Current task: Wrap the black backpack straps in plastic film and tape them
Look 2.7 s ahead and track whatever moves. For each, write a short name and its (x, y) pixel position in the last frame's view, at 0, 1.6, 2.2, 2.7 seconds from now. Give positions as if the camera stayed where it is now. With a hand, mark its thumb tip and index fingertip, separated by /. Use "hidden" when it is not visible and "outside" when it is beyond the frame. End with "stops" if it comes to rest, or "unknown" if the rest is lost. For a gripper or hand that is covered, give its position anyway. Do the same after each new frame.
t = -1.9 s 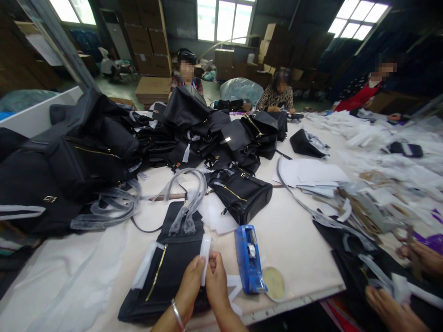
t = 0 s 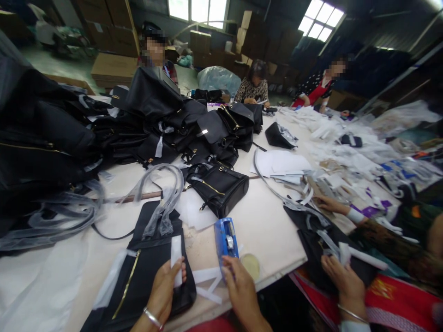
right hand: (228, 271)/(224, 260) (215, 285)/(214, 290) (187, 260)/(183, 267) (186, 255)/(191, 242)

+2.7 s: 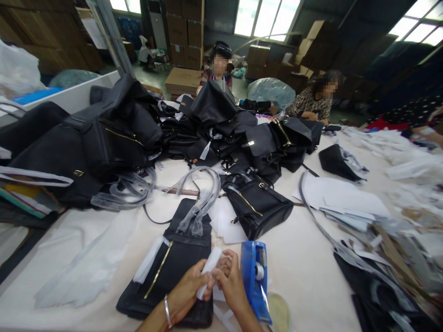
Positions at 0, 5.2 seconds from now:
right hand: (216, 267)/(221, 255) (317, 89)/(319, 93)

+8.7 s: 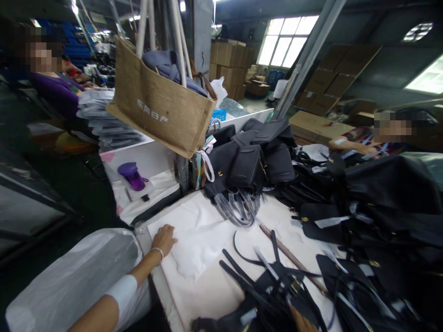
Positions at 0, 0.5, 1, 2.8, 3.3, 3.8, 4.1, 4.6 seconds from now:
black backpack with gold zipper: hidden hidden (263, 314) (285, 312) stops
short clear plastic sleeve: hidden hidden (189, 256) outside outside (222, 317) (241, 308) (227, 278)
left hand: (178, 236)/(180, 232) (176, 236)/(174, 240) (190, 255)/(186, 260) outside (230, 324)/(225, 318) (203, 317)/(214, 290) (255, 318)/(251, 307) (233, 278)/(228, 282)

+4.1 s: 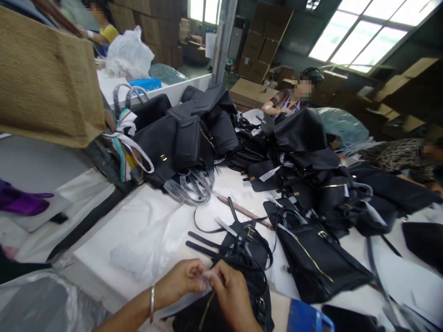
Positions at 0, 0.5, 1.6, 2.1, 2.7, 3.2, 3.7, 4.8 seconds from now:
short clear plastic sleeve: (197, 288) (184, 263) (184, 251) (183, 250) (198, 258) (206, 265) (227, 236) (230, 235)
left hand: (209, 290)/(207, 280) (190, 261)/(187, 266) (181, 253)/(179, 262) (180, 251)/(178, 260) (190, 259)/(192, 265) (209, 263)/(212, 268) (131, 241)/(131, 236) (191, 252)/(192, 255)
right hand: (211, 273)/(213, 283) (217, 238)/(215, 238) (233, 259)/(228, 266) (232, 259)/(227, 265) (223, 260)/(220, 268) (204, 273)/(204, 250) (242, 235)/(239, 229) (198, 260)/(197, 269)

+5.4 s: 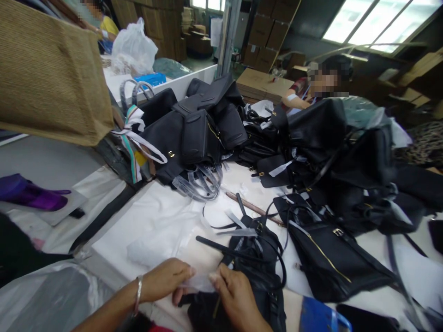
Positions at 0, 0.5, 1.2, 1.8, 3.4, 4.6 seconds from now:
short clear plastic sleeve: (199, 281) (203, 256) (200, 251) (201, 255) (219, 273) (254, 241)
left hand: (197, 271)/(189, 296) (207, 260)/(202, 263) (201, 249)/(199, 259) (198, 254)/(196, 264) (220, 269)/(216, 283) (252, 239)/(253, 242)
right hand: (214, 277)/(217, 291) (221, 242)/(222, 250) (244, 253)/(240, 258) (249, 264)/(246, 270) (230, 274)/(225, 267) (260, 243)/(257, 241)

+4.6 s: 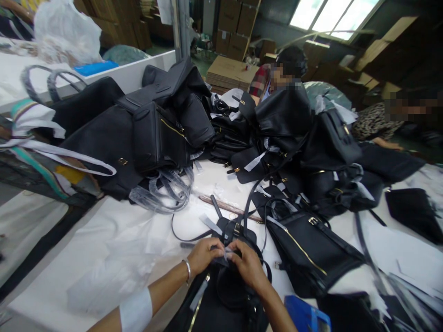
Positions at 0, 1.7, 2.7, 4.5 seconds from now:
right hand: (232, 255)/(229, 252) outside outside unknown

